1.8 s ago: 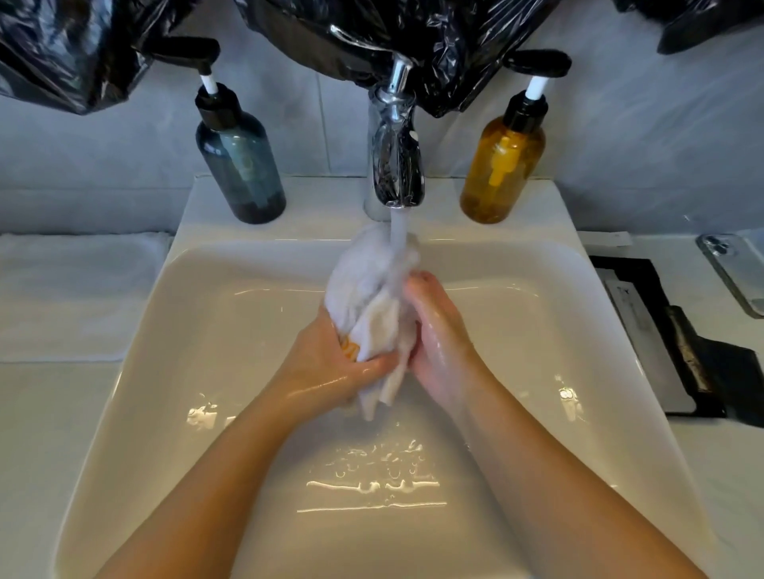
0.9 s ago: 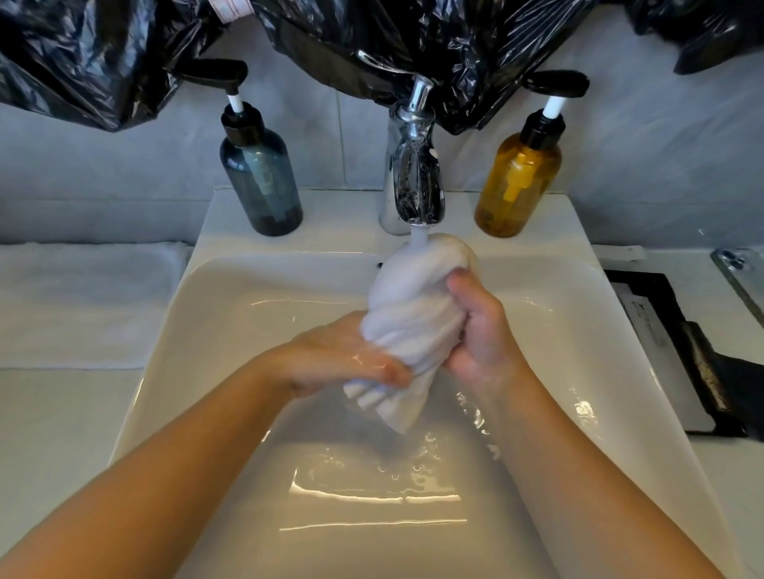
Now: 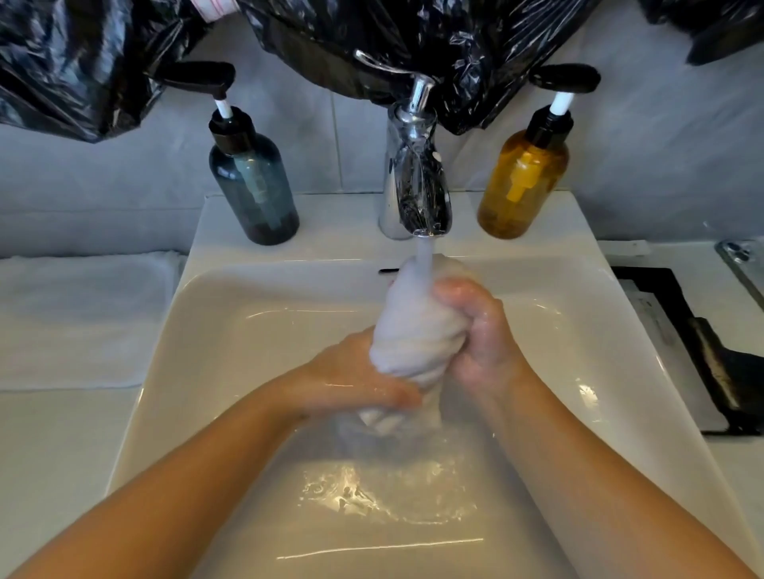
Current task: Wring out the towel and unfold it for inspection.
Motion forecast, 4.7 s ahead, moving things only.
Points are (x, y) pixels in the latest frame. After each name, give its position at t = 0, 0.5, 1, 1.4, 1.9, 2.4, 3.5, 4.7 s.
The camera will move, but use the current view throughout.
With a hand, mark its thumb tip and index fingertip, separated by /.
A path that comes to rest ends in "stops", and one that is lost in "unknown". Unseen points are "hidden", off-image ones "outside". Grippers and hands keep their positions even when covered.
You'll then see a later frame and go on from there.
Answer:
wet white towel: (415, 337) (405, 303) (410, 320) (407, 320) (416, 326) (403, 323) (388, 317) (406, 323)
left hand: (419, 405)/(418, 380) (406, 354)/(383, 323) (415, 378)/(393, 298) (407, 397)/(421, 323) (423, 401)/(420, 332) (313, 316)/(351, 292) (326, 287)/(342, 276) (393, 303)/(401, 286)
right hand: (421, 296)/(407, 287) (448, 248)/(418, 251) (431, 294)/(417, 264) (420, 293)/(409, 246) (434, 284)/(418, 254) (457, 264)/(463, 264) (444, 258)/(412, 241) (403, 295)/(417, 257)

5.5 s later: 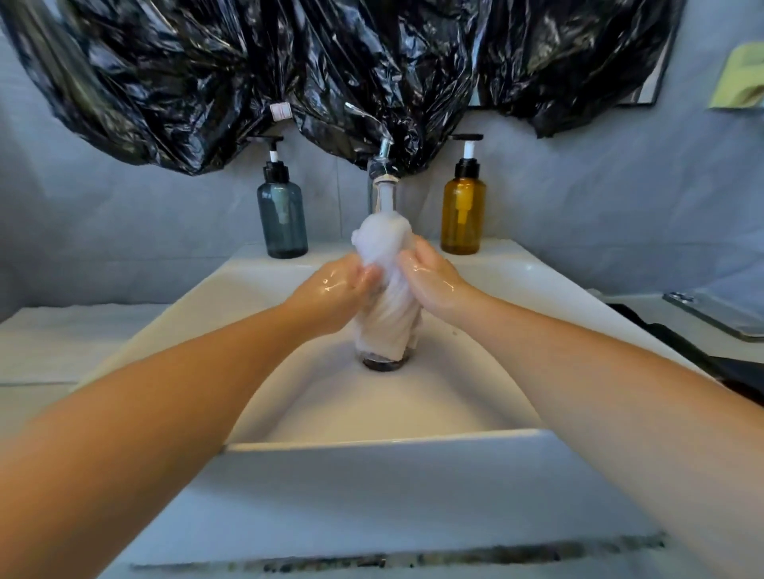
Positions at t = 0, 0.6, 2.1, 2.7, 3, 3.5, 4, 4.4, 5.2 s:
wet white towel: (387, 286) (386, 290) (382, 287) (385, 280) (380, 277) (387, 282) (383, 274) (385, 264) (412, 247)
left hand: (381, 261)/(373, 283) (380, 269)/(358, 278) (370, 267)/(372, 236) (398, 277)/(373, 230) (361, 256)/(359, 239) (364, 267)/(367, 237) (362, 258)/(359, 217) (364, 253)/(369, 209) (426, 293)/(419, 248)
right hand: (399, 249)/(397, 231) (393, 251)/(397, 249) (376, 249)/(389, 240) (377, 249)/(388, 236) (388, 244)/(387, 236) (397, 253)/(386, 243) (391, 246)/(380, 234) (394, 236)/(386, 228) (413, 186)/(410, 198)

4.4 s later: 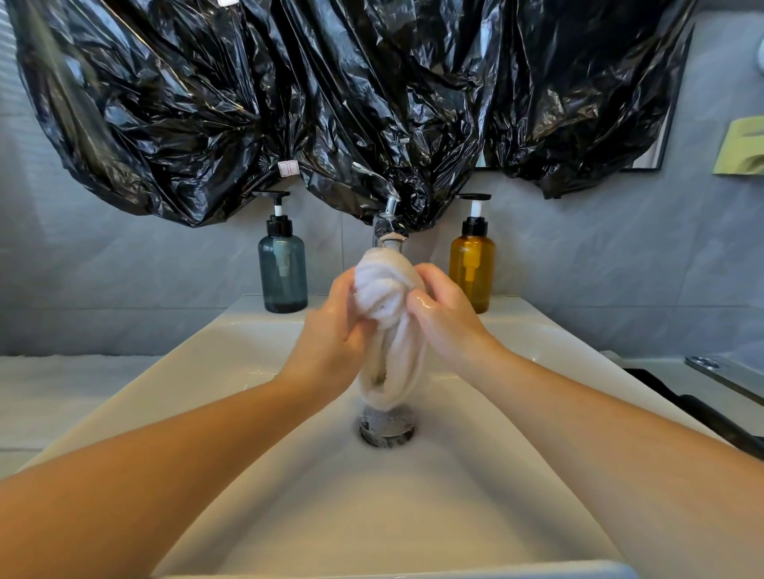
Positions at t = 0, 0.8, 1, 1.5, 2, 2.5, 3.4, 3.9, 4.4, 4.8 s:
wet white towel: (389, 327) (419, 310) (416, 321) (399, 303) (408, 302) (412, 334) (410, 295) (417, 322) (395, 344) (385, 341)
left hand: (367, 314)/(374, 268) (435, 363)/(427, 310) (423, 376)/(435, 341) (395, 352)/(380, 333) (410, 372)/(434, 321) (408, 397)/(431, 393) (422, 367)/(421, 290) (418, 394)/(437, 377) (421, 402)/(406, 364) (409, 395)/(392, 382)
right hand: (399, 297)/(391, 287) (421, 246)/(417, 257) (418, 253)/(407, 268) (403, 230)/(406, 247) (406, 256)/(408, 247) (406, 282)/(386, 281) (419, 254)/(419, 243) (407, 272)/(397, 276) (380, 292)/(396, 287) (368, 291)/(380, 287)

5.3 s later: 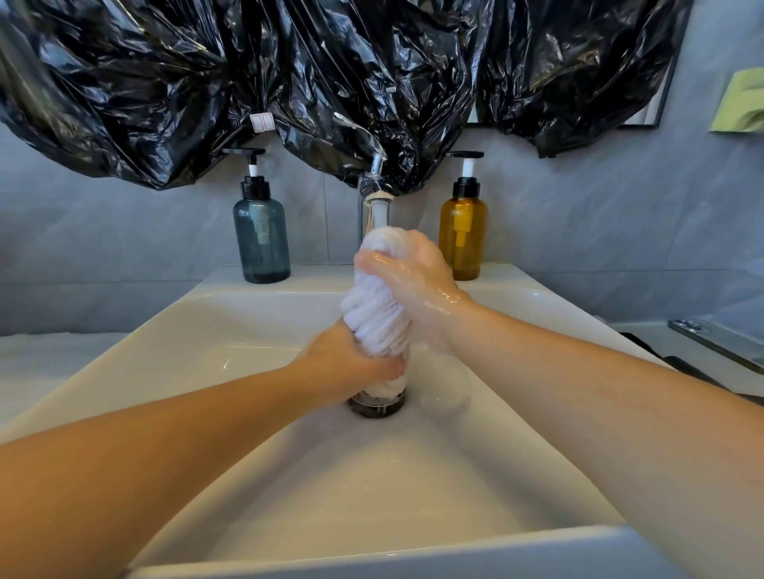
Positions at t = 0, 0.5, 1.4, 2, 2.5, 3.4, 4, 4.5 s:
wet white towel: (378, 313) (383, 310) (370, 311) (369, 311) (371, 313) (377, 313) (394, 314) (381, 311)
left hand: (403, 363)/(393, 336) (400, 372)/(391, 350) (397, 368)/(375, 365) (398, 371)/(372, 372) (398, 374)/(371, 369) (401, 385)/(376, 363) (405, 381)/(398, 327) (392, 372)/(379, 330)
right hand: (359, 252)/(379, 240) (377, 224)/(379, 246) (377, 242)/(365, 253) (381, 249)/(370, 252) (386, 242)/(368, 246) (398, 242)/(382, 239) (431, 243)/(417, 257) (403, 233)/(390, 249)

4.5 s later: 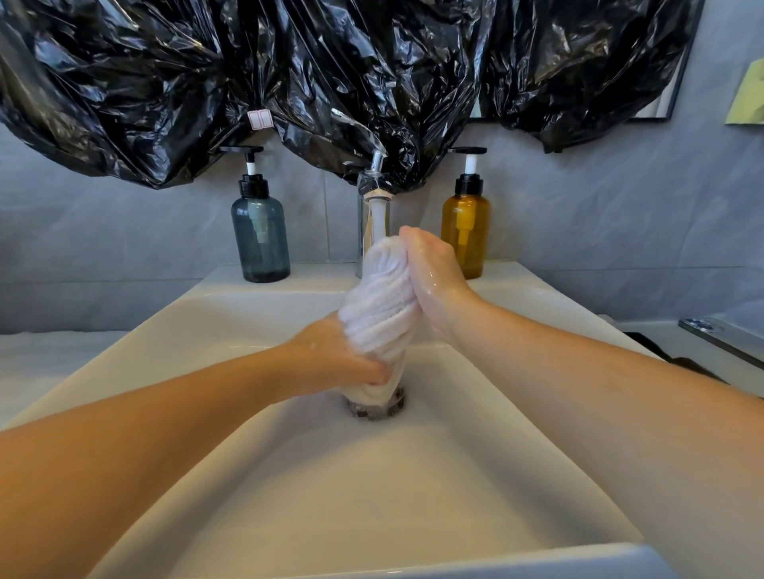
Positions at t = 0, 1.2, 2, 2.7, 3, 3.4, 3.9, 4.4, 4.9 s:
wet white towel: (380, 313) (375, 301) (371, 304) (356, 325) (344, 302) (344, 298) (395, 270) (422, 322) (381, 222)
chrome faucet lever: (356, 125) (356, 125) (356, 125) (356, 125) (339, 148) stops
left hand: (391, 374)/(378, 332) (356, 350)/(381, 351) (357, 381)/(380, 361) (318, 377)/(353, 363) (302, 363)/(336, 352) (306, 355)/(301, 297) (394, 370)/(393, 307) (406, 325)/(366, 257) (331, 205)/(339, 207)
right hand: (402, 232)/(389, 249) (392, 253)/(378, 278) (371, 258)/(358, 265) (410, 178)/(413, 158) (346, 165)/(329, 142) (409, 212)/(398, 264) (409, 220)/(394, 206) (457, 282)/(454, 270) (413, 199)/(410, 190)

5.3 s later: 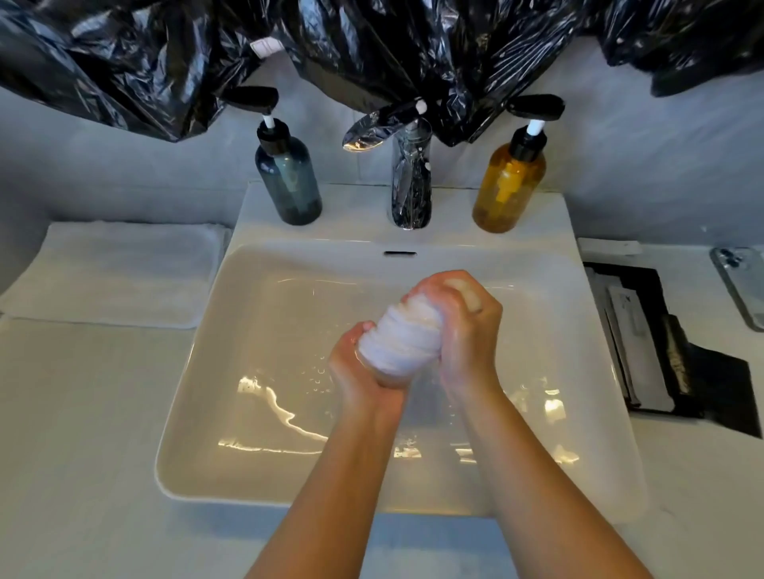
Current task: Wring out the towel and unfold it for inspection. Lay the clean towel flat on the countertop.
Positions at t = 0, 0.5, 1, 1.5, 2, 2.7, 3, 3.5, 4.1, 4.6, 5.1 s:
wet white towel: (406, 334) (406, 310) (407, 339) (401, 303) outside hidden outside outside outside outside (28, 225)
left hand: (372, 331)/(373, 335) (344, 292)/(382, 289) (377, 327)/(404, 333) (365, 327)/(346, 268) unknown
right hand: (425, 293)/(418, 297) (439, 263)/(423, 260) (435, 293)/(427, 305) (453, 238)/(455, 248) unknown

